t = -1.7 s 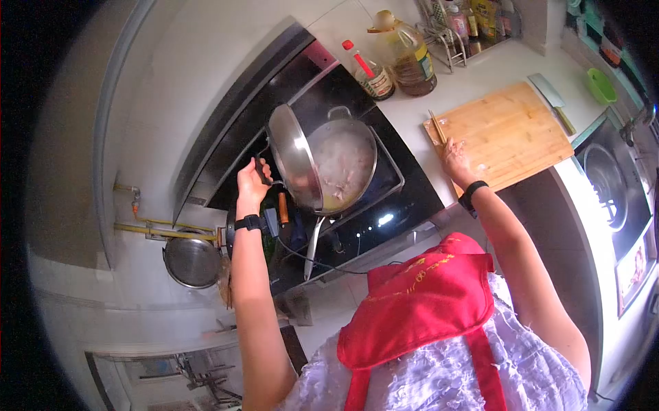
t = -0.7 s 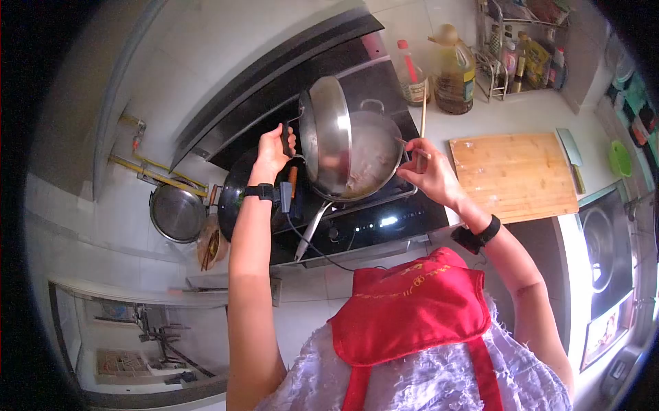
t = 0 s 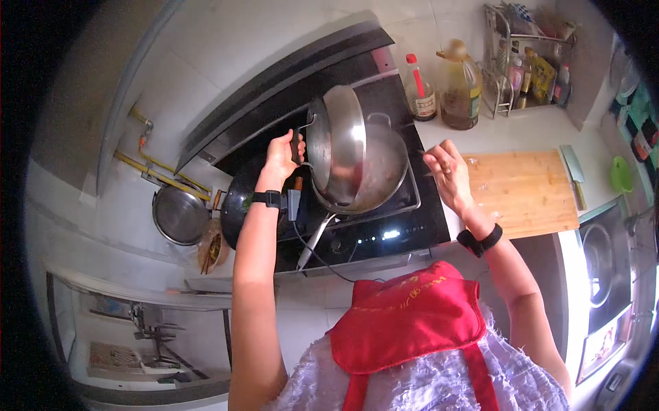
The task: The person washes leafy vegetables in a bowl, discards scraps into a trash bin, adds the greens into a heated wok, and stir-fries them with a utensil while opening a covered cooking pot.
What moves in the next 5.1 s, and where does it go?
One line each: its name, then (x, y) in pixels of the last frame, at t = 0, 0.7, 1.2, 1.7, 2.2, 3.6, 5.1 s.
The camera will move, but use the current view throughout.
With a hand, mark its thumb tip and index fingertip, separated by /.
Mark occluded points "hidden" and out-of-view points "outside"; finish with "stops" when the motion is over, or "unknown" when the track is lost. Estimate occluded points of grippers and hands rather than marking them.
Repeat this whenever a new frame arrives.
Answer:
steel and glass pot lid: (336, 145) (328, 142) (329, 142) (330, 144) (351, 147) (365, 170) (357, 154)
pair of wooden chopsticks: (436, 159) (372, 180) (383, 162) (384, 151) (417, 146) (479, 172) (459, 187)
leafy greens: (276, 220) (276, 220) (276, 220) (276, 220) (276, 220) (276, 220) (244, 220)
left hand: (290, 129)/(299, 138) (285, 131)/(294, 139) (285, 132)/(295, 139) (285, 133)/(295, 141) (310, 123)/(318, 134) (347, 134)/(342, 139) (203, 323)/(206, 318)
right hand: (427, 156)/(429, 158) (373, 182)/(371, 181) (383, 156)/(383, 156) (383, 158)/(382, 153) (413, 140)/(409, 140) (480, 200)/(477, 191) (248, 253)/(241, 242)

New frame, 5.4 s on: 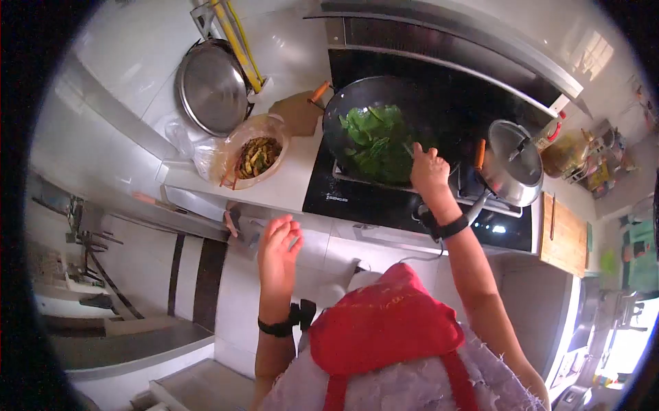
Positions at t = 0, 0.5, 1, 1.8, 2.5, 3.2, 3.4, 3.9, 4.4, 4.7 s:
metal spatula: (409, 150) (425, 157) (381, 105) (375, 112) (393, 128) (340, 65) (333, 70) (317, 72) (351, 89) (389, 147)
leafy greens: (377, 142) (378, 126) (358, 104) (359, 127) (350, 124) (305, 112) (305, 112) (305, 112) (305, 112) (320, 114)
left hand: (285, 227)/(286, 218) (278, 149)/(283, 146) (252, 131)/(255, 131) (253, 138)/(257, 138) (260, 141)/(267, 147) (263, 139)/(275, 145) (262, 142)/(272, 147) (256, 144)/(264, 148) (259, 141)/(268, 148) (265, 153)/(272, 157)
right hand: (418, 160)/(420, 148) (447, 155)/(449, 158) (394, 116)/(391, 106) (392, 125)/(389, 114) (398, 134)/(404, 125) (337, 58)/(345, 61) (332, 68)/(335, 72) (315, 70)/(328, 69) (351, 101)/(358, 102) (394, 169)/(397, 160)

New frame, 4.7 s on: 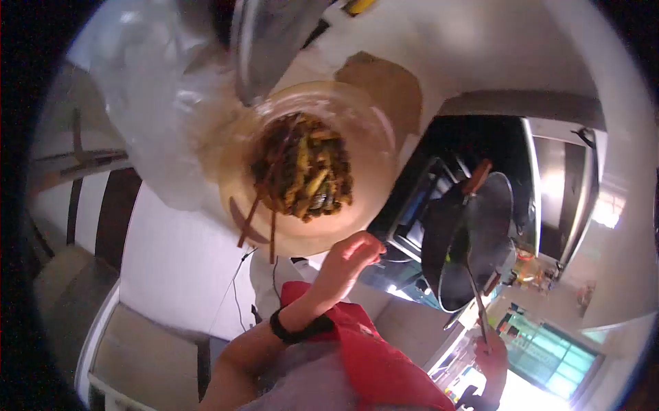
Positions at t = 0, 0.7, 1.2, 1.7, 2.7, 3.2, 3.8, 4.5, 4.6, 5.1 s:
metal spatula: (477, 293) (473, 324) (500, 278) (487, 290) (486, 298) (488, 314) (491, 329) (488, 307) (485, 296) (491, 293)
leafy greens: (477, 244) (473, 235) (489, 242) (484, 246) (473, 263) (477, 280) (484, 293) (477, 271) (470, 262) (473, 258)
left hand: (378, 245)/(381, 252) (409, 258)/(406, 263) (457, 321)/(452, 318) (460, 341)/(455, 332) (480, 346)/(475, 340) (478, 349)/(473, 345) (468, 351)/(463, 341) (463, 350)/(457, 341) (468, 350)/(462, 342) (474, 351)/(468, 347)
right hand: (480, 341)/(481, 325) (482, 344)/(483, 334) (496, 303)/(503, 291) (488, 304)/(488, 293) (483, 307)/(484, 298) (489, 323)/(489, 314) (497, 335)/(496, 328) (487, 318)/(489, 307) (481, 309)/(484, 300) (488, 302)/(490, 293)

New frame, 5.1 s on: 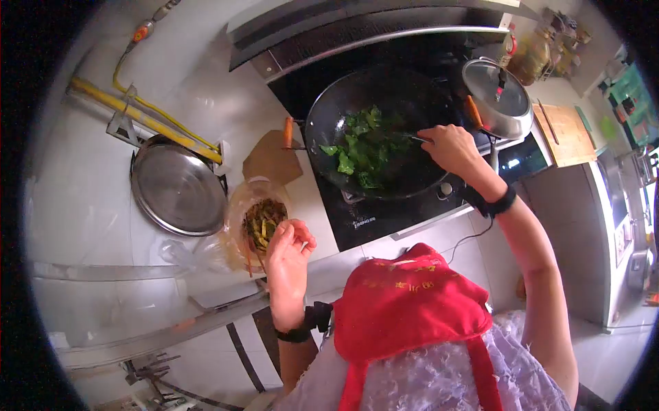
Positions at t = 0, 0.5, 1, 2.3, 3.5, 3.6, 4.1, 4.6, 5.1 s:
metal spatula: (414, 137) (415, 147) (388, 144) (385, 149) (436, 138) (429, 155) (417, 153) (423, 142) (437, 143)
leafy greens: (366, 147) (376, 146) (383, 145) (386, 143) (386, 138) (388, 138) (382, 152) stops
right hand: (424, 144)/(422, 135) (432, 157)/(422, 146) (410, 156)/(404, 145) (410, 167)/(394, 152) (449, 148)/(446, 139) (440, 165)/(438, 155) (434, 160)/(433, 157) (428, 149)/(426, 141) (450, 148)/(448, 142)

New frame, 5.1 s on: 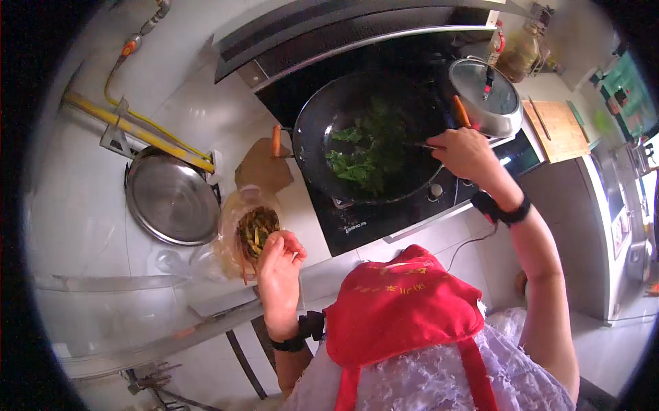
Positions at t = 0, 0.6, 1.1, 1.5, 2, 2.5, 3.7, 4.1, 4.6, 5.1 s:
metal spatula: (422, 146) (419, 158) (420, 166) (423, 159) (405, 159) (446, 148) (389, 146) (417, 149) (423, 149) (406, 162)
leafy greens: (366, 152) (366, 148) (373, 148) (365, 148) (360, 151) (357, 158) (346, 142) (362, 149) stops
left hand: (278, 240)/(289, 239) (279, 240)/(289, 239) (284, 234)/(294, 233) (281, 240)/(290, 240) (274, 245)/(285, 244) (272, 247)/(280, 247) (260, 250)/(269, 248) (265, 242)/(276, 240) (270, 234)/(282, 232) (265, 236)/(274, 233)
right hand: (436, 150)/(434, 144) (431, 164)/(430, 158) (437, 172)/(437, 166) (435, 169)/(436, 165) (422, 163)/(420, 156) (458, 152)/(458, 144) (402, 150)/(397, 144) (435, 155)/(435, 151) (440, 153)/(434, 143) (424, 172)/(419, 159)

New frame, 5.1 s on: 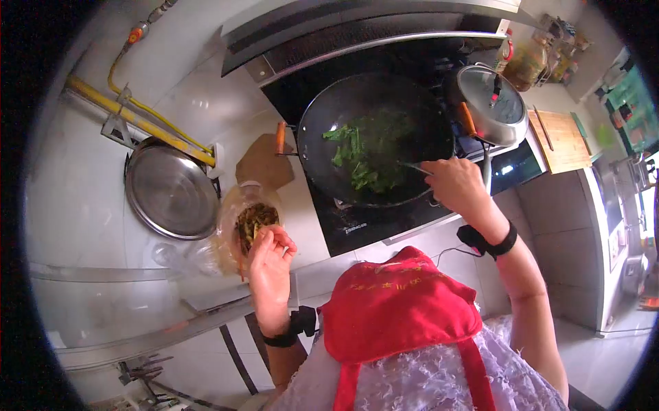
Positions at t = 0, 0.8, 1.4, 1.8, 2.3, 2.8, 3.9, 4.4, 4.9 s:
metal spatula: (412, 166) (377, 142) (423, 154) (422, 152) (415, 125) (443, 162) (414, 163) (393, 149) (409, 147)
leafy greens: (369, 150) (366, 140) (378, 154) (372, 152) (350, 147) (336, 161) (350, 152) (352, 153) (360, 149)
left hand: (267, 234)/(277, 232) (265, 242)/(277, 239) (272, 242)/(283, 238) (279, 240)/(289, 237) (263, 261)/(271, 257) (259, 262)/(268, 257) (268, 256)/(281, 253) (283, 240)/(297, 238) (279, 236)/(293, 234)
right hand: (429, 178)/(425, 164) (392, 153)/(391, 146) (436, 163)/(434, 152) (444, 159)/(436, 148) (433, 135)/(424, 123) (465, 164)/(453, 151) (434, 165)/(427, 154) (411, 155)/(407, 147) (416, 155)/(413, 148)

